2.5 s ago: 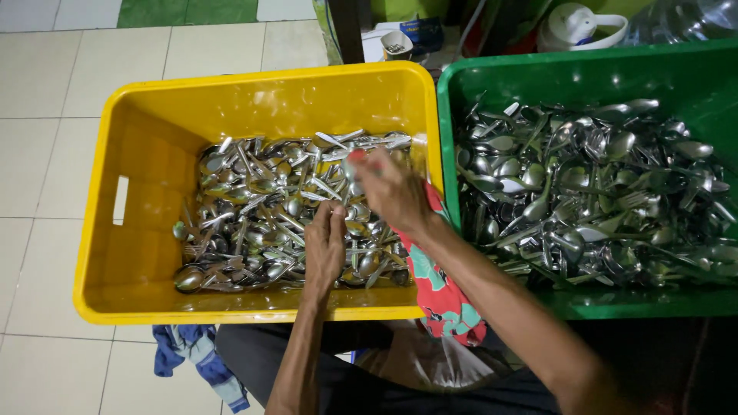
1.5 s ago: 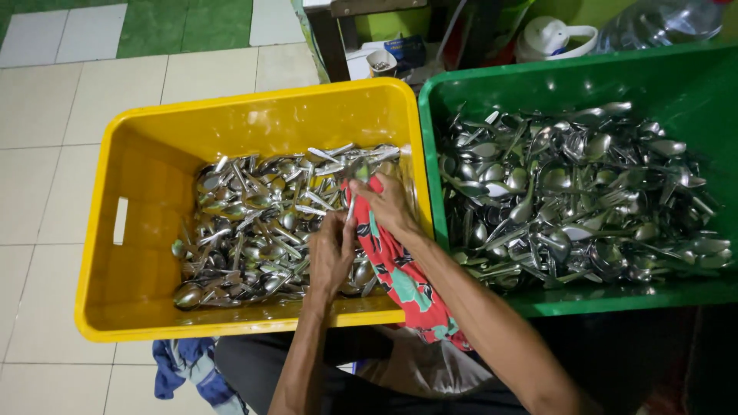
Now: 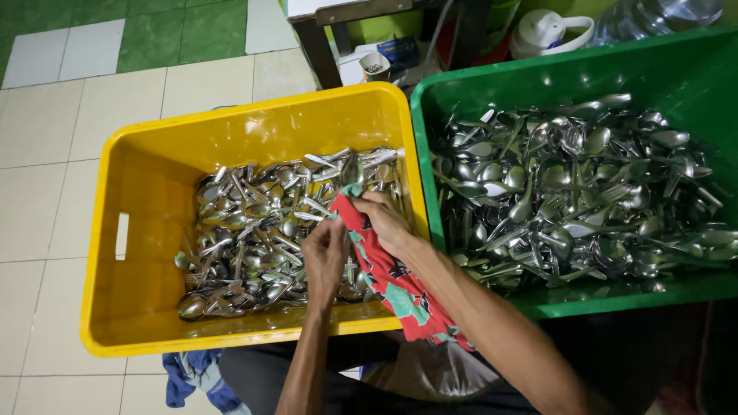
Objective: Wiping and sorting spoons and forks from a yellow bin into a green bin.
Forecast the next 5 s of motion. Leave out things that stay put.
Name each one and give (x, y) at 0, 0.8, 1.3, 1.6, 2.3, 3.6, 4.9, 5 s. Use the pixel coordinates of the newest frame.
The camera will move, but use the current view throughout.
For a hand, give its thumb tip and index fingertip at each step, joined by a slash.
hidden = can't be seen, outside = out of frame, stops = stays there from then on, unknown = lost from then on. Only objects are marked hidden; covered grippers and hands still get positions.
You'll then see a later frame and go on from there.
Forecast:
red floral cloth: (394, 282) (398, 296) (398, 296) (412, 309) (403, 310) (396, 266) (399, 283) (401, 283)
small bunch of steel spoons: (346, 190) (321, 207) (299, 215) (313, 211) (294, 214) (322, 226) (351, 241) (351, 241)
left hand: (342, 223)/(346, 229) (310, 181)/(331, 195) (261, 189)/(280, 202) (292, 194)/(303, 205) (262, 186)/(277, 184) (293, 190)/(324, 191) (335, 183)/(341, 162) (342, 184)/(352, 168)
right hand: (348, 198)/(349, 203) (331, 221)/(328, 220) (342, 231)/(348, 247) (338, 240)/(348, 232) (328, 262)/(336, 272) (377, 171)/(373, 171) (334, 204)/(338, 184) (332, 207)/(346, 188)

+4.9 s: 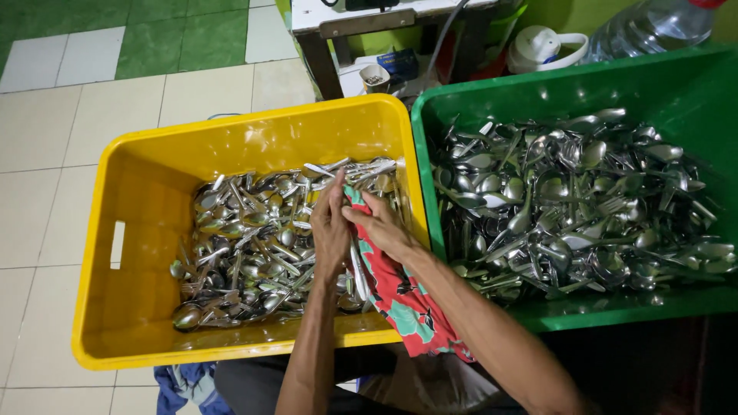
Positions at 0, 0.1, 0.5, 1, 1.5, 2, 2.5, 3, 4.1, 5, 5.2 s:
red floral cloth: (400, 290) (401, 291) (402, 293) (393, 301) (400, 298) (392, 286) (411, 302) (412, 297) (412, 309) (399, 292) (401, 297)
small bunch of steel spoons: (353, 248) (353, 248) (353, 247) (315, 216) (290, 197) (306, 192) (346, 214) (348, 219) (331, 231) (340, 200) (352, 199)
left hand: (339, 189)/(346, 169) (346, 191)/(356, 176) (330, 190)/(347, 187) (288, 191)/(312, 194) (299, 207)/(324, 207) (337, 210)/(327, 220) (337, 222)/(355, 231) (340, 233)/(356, 250) (346, 241)/(344, 239) (335, 224)/(337, 219) (354, 229)/(353, 235)
right hand: (337, 210)/(341, 191) (335, 213)/(349, 196) (342, 230)/(346, 213) (337, 245)/(337, 232) (356, 216)/(353, 203) (350, 204)/(357, 204) (359, 206)/(353, 194) (361, 207)/(356, 192) (344, 214)/(332, 208) (366, 199)/(365, 205) (353, 205)/(355, 220)

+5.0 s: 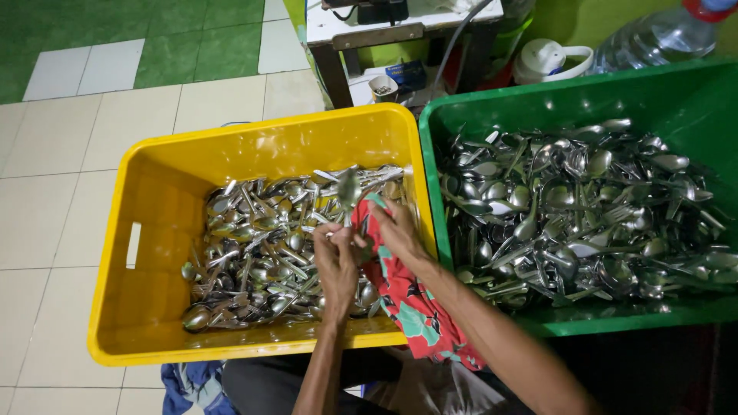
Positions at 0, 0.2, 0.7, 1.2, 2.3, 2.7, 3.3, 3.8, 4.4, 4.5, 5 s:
red floral cloth: (406, 296) (408, 301) (401, 311) (411, 321) (406, 318) (406, 326) (391, 293) (398, 298) (395, 293) (395, 291) (404, 266)
small bunch of steel spoons: (348, 205) (360, 204) (343, 223) (338, 218) (287, 241) (424, 162) hidden hidden hidden hidden hidden
left hand: (343, 229)/(345, 223) (361, 234)/(360, 240) (322, 199)/(342, 201) (322, 198)/(337, 212) (236, 228)/(246, 235) (400, 144)/(399, 140) (348, 244)/(351, 242) (329, 235)/(333, 238) (335, 238)/(331, 235) (342, 239)/(334, 232) (301, 215)/(301, 215)
right hand: (373, 204)/(373, 210) (361, 210)/(363, 225) (349, 235)/(347, 251) (352, 233)/(346, 215) (347, 255)/(357, 268) (349, 266)/(357, 264) (360, 224)/(369, 210) (356, 233)/(354, 229) (359, 226)/(364, 236) (363, 223)/(364, 230) (381, 202)/(386, 188)

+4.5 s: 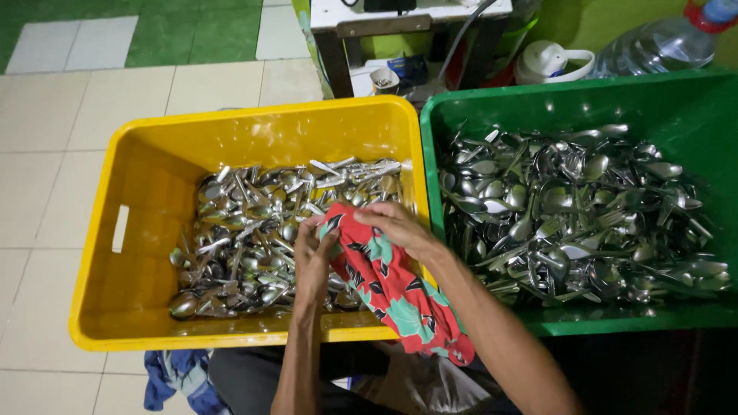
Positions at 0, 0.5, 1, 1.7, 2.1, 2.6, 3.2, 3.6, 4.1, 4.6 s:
red floral cloth: (387, 282) (398, 258) (416, 250) (413, 246) (415, 252) (411, 263) (410, 267) (414, 301) (410, 296) (407, 290)
small bunch of steel spoons: hidden hidden hidden hidden (306, 210) (277, 197) (324, 198) (333, 215) (338, 221) (329, 206)
left hand: (336, 229)/(329, 221) (294, 203)/(294, 203) (308, 211)/(312, 206) (297, 213)/(295, 212) (308, 227)/(299, 224) (288, 212)/(278, 201) (315, 231)/(331, 239) (329, 239)/(344, 250) (334, 241)/(342, 250) (318, 241)/(335, 245)
right hand: (358, 213)/(359, 220) (378, 193)/(384, 179) (409, 166)/(445, 153) (399, 172)/(408, 164) (399, 173)/(409, 164) (388, 175)/(405, 163) (388, 180)/(394, 161) (346, 210)/(338, 198) (350, 199)/(344, 190) (359, 189)/(365, 173)

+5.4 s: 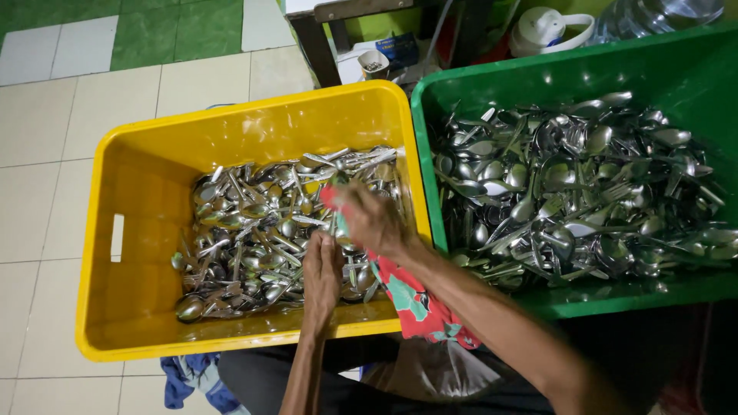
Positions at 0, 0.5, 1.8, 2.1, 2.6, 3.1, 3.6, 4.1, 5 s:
red floral cloth: (413, 290) (410, 280) (398, 279) (403, 282) (402, 277) (398, 287) (398, 291) (396, 289) (395, 299)
small bunch of steel spoons: (333, 217) (348, 219) (342, 195) (347, 190) (358, 185) (343, 193) (317, 216) (318, 201) (311, 213)
left hand: (326, 241)/(343, 250) (336, 251)/(344, 251) (339, 227)/(357, 235) (352, 228)/(366, 239) (372, 228)/(365, 235) (335, 174)/(353, 183) (283, 185)/(294, 194) (289, 175)/(311, 185) (279, 179)/(310, 195)
right hand: (341, 201)/(332, 185) (360, 189)/(352, 179) (364, 190)/(365, 208) (355, 190)/(359, 203) (362, 177)/(362, 183) (337, 211)/(342, 207) (344, 233)/(344, 249) (351, 205)/(350, 219) (340, 233)/(339, 250)

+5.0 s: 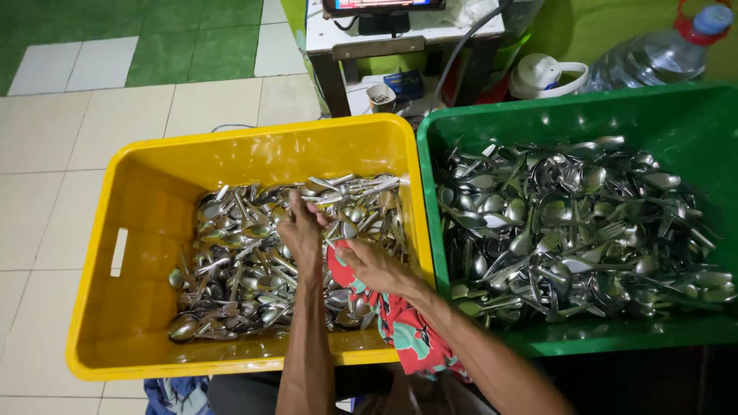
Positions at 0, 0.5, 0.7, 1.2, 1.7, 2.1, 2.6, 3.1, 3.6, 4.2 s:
red floral cloth: (398, 317) (402, 315) (402, 303) (420, 310) (417, 316) (418, 306) (418, 321) (401, 300) (409, 311) (405, 315)
small bunch of steel spoons: (319, 228) (326, 203) (303, 206) (359, 222) (351, 207) (363, 218) (355, 217) (353, 208) (350, 216) (309, 252)
left hand: (291, 194)/(319, 211) (326, 207)/(345, 204) (306, 217)/(314, 216) (358, 233)/(371, 248) (347, 237)/(355, 222) (356, 241)/(361, 230) (349, 240)/(352, 224) (354, 234)/(354, 238) (348, 224)/(330, 198) (267, 195)/(288, 204)
right hand: (346, 249)/(345, 266) (357, 236)/(354, 246) (361, 217)/(369, 212) (366, 211)/(365, 211) (353, 229)/(343, 224) (378, 196)/(373, 190) (358, 214)/(354, 214) (358, 211)/(359, 216) (353, 225)/(350, 235) (354, 242)/(349, 248)

